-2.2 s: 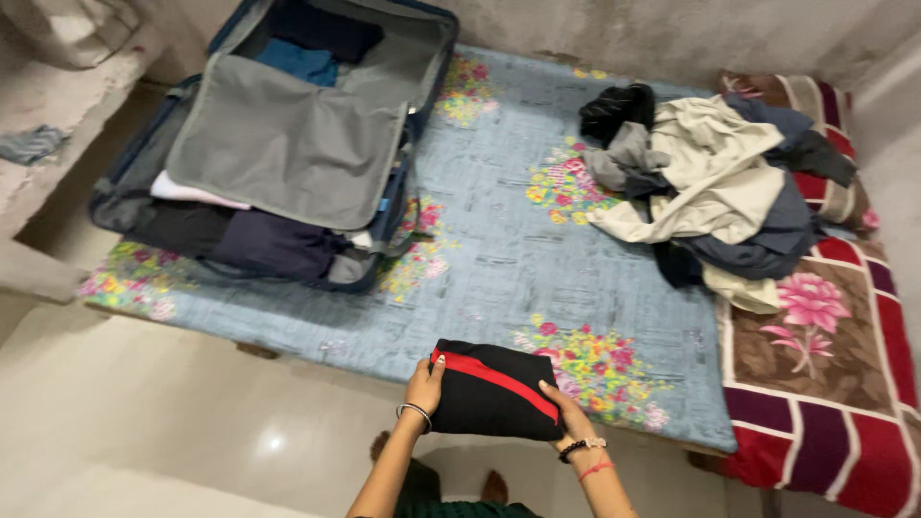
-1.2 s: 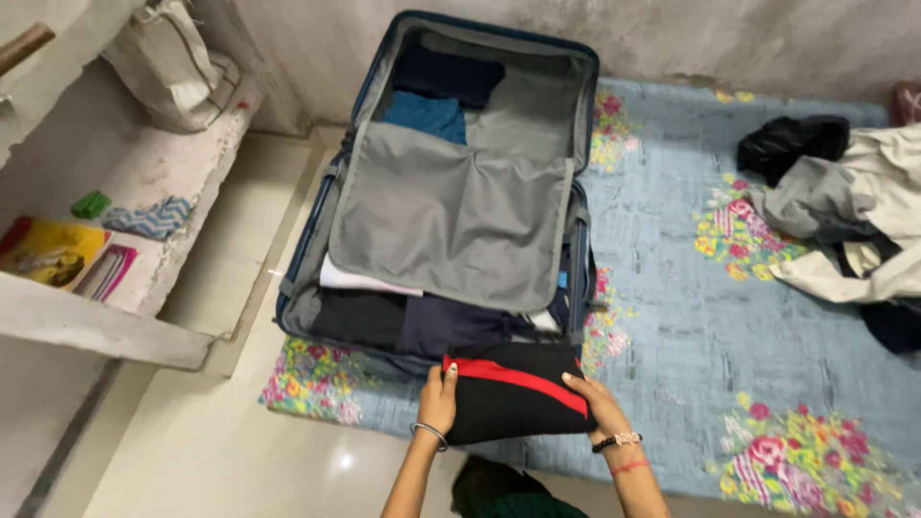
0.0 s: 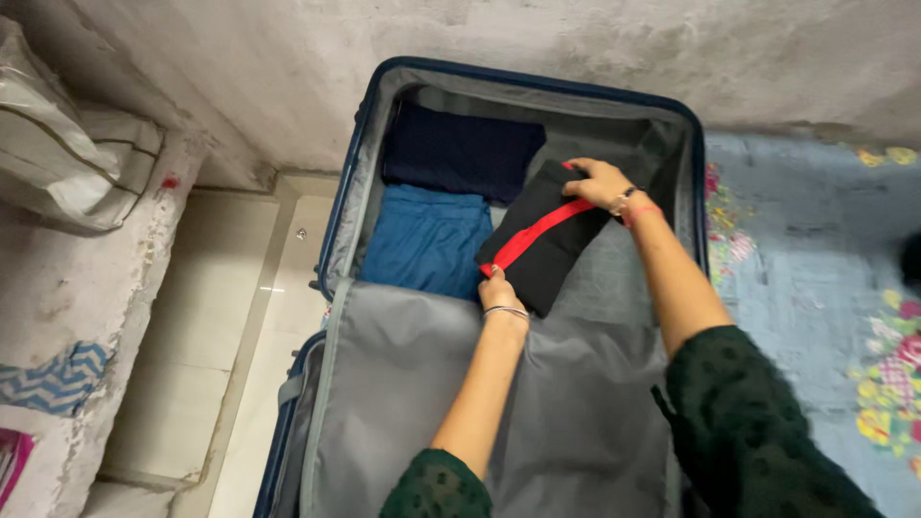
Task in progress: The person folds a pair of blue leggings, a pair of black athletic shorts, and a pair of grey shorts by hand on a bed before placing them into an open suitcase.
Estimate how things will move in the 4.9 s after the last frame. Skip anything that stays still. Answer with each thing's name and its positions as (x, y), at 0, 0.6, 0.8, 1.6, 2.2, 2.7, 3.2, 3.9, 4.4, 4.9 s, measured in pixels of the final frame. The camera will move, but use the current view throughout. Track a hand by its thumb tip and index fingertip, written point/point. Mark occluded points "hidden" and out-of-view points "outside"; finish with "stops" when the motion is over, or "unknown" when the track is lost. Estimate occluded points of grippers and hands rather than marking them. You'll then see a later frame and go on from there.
black shorts with red stripe: (544, 236) (507, 245) (510, 258) (502, 238) stops
left hand: (495, 263)/(501, 268) (530, 268)/(504, 237) (510, 307)/(498, 246) (520, 323)/(503, 268) outside outside outside outside outside outside
right hand: (567, 190)/(571, 168) (507, 219)/(500, 185) (500, 230)/(502, 197) (514, 311)/(524, 263) outside outside outside outside outside outside

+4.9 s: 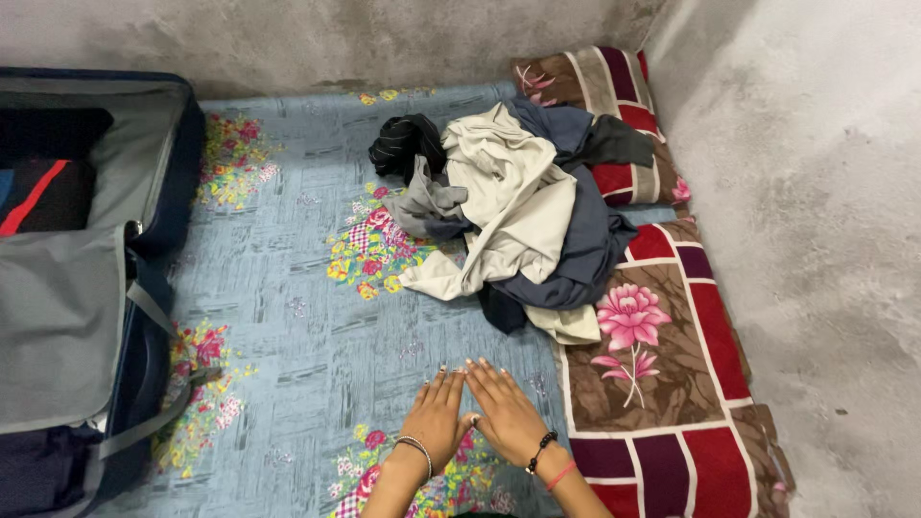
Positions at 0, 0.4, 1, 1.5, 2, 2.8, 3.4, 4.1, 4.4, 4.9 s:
blue-grey shorts: (554, 127) (554, 127) (554, 127) (532, 125) (569, 126) (544, 250) (402, 466) (316, 398) (343, 372) (317, 383)
charcoal checked garment: (619, 142) (619, 142) (619, 142) (599, 160) (568, 236) (557, 265) stops
left hand: (474, 416)/(457, 372) (472, 335)/(458, 300) (516, 184)/(521, 154) (520, 173)/(519, 137) (557, 171)/(550, 94) (523, 201)/(526, 203) (316, 390)/(335, 387) (218, 379)/(205, 372) (286, 450)/(294, 460) (263, 407)/(263, 408)
right hand: (475, 419)/(469, 371) (472, 329)/(466, 288) (533, 152)/(544, 116) (539, 154)/(536, 135) (585, 124)/(593, 104) (567, 286)/(603, 222) (417, 464)/(435, 423) (419, 348)/(430, 328) (422, 483)/(448, 435) (436, 463)/(426, 439)

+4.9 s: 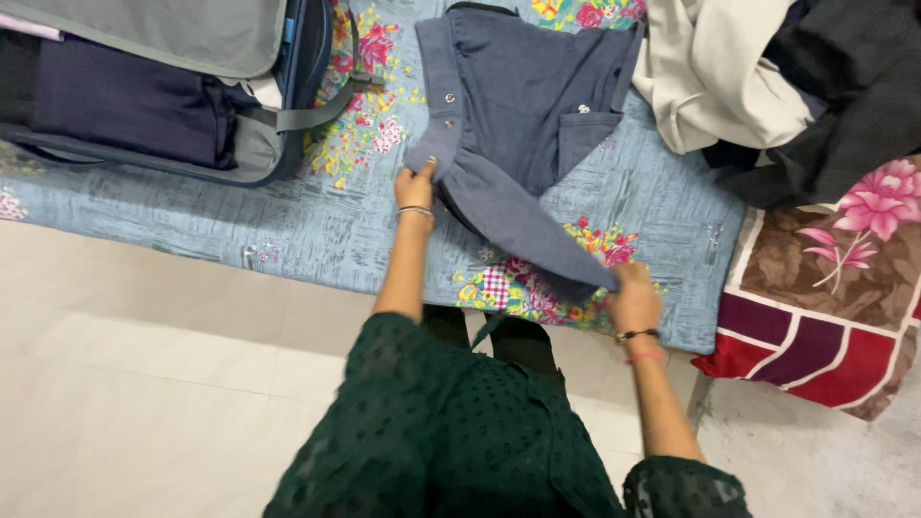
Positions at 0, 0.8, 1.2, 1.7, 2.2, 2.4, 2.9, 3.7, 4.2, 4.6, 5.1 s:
blue-grey shorts: (511, 158) (506, 174) (512, 184) (514, 188) (509, 168) (514, 161) (507, 144) (506, 149) stops
left hand: (433, 159)/(430, 160) (395, 241)/(392, 249) (400, 259)/(398, 266) (425, 207)/(419, 185) (422, 103)/(417, 74) (413, 86)/(410, 57) (386, 56)/(380, 45) (413, 203)/(384, 191) (398, 227)/(378, 231) (393, 233)/(377, 235) (401, 224)/(396, 233)
right hand: (614, 294)/(615, 267) (610, 305)/(621, 293) (632, 346)/(627, 335) (638, 221)/(654, 208) (649, 195)/(659, 177) (611, 102)/(619, 78) outside (634, 115)/(632, 107) (609, 190)/(614, 188) (615, 199)/(635, 173) (558, 329)/(569, 305)

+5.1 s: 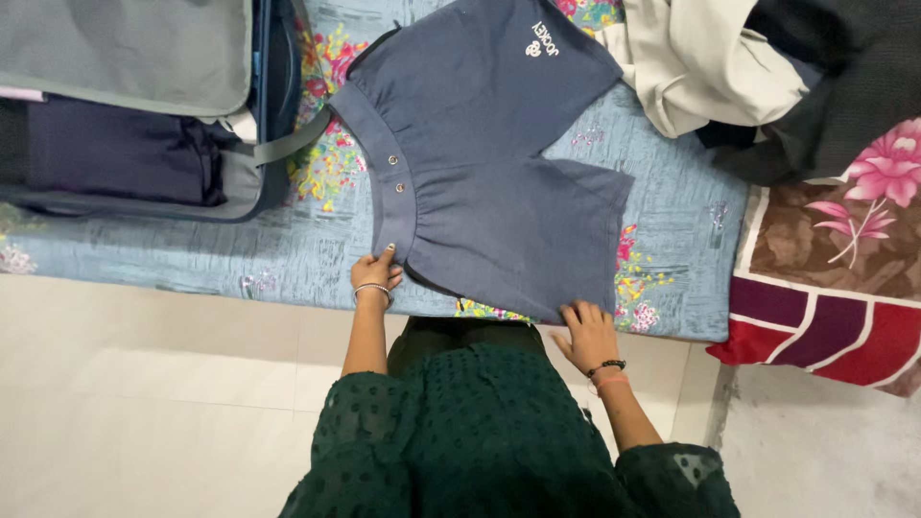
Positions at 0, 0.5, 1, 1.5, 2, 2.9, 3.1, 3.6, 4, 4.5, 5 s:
blue-grey shorts: (486, 164) (489, 177) (458, 149) (468, 138) (480, 150) (492, 225) (490, 232) (482, 230) (493, 243) (498, 240) (515, 237)
left hand: (388, 247)/(384, 256) (377, 262)/(372, 273) (372, 173)/(365, 154) (378, 109)/(360, 64) (375, 104)/(347, 57) (362, 207)/(366, 201) (363, 243)/(368, 237) (362, 261)/(363, 255) (373, 219)/(374, 195) (412, 192)/(429, 155) (527, 152)/(526, 148)
right hand: (555, 335)/(564, 310) (591, 328)/(580, 319) (529, 170)/(532, 147) (522, 35)/(518, 10) outside (574, 271)/(568, 266) (564, 300)/(558, 293) (563, 322)/(560, 312) (619, 222)/(620, 213) (586, 229)/(591, 217) (615, 195)/(615, 189)

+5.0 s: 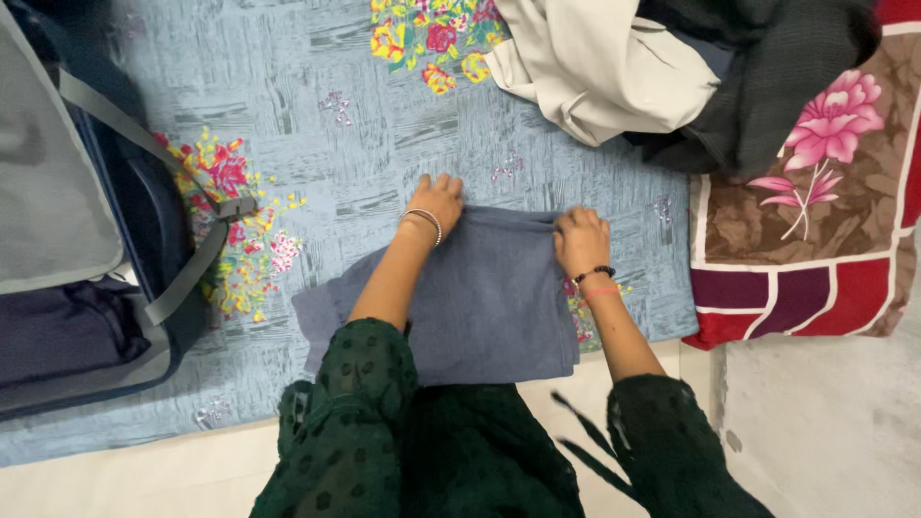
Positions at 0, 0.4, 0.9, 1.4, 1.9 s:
blue-grey shorts: (468, 299) (446, 303) (404, 210) (416, 195) (419, 190)
left hand: (457, 206)/(456, 199) (342, 274)/(322, 271) (275, 199)/(245, 204) (304, 278)/(313, 288) (313, 251)/(317, 262)
right hand: (558, 232)/(556, 225) (534, 232)/(543, 223) (507, 110)/(516, 98) (549, 242)/(570, 236) (547, 236)/(564, 229)

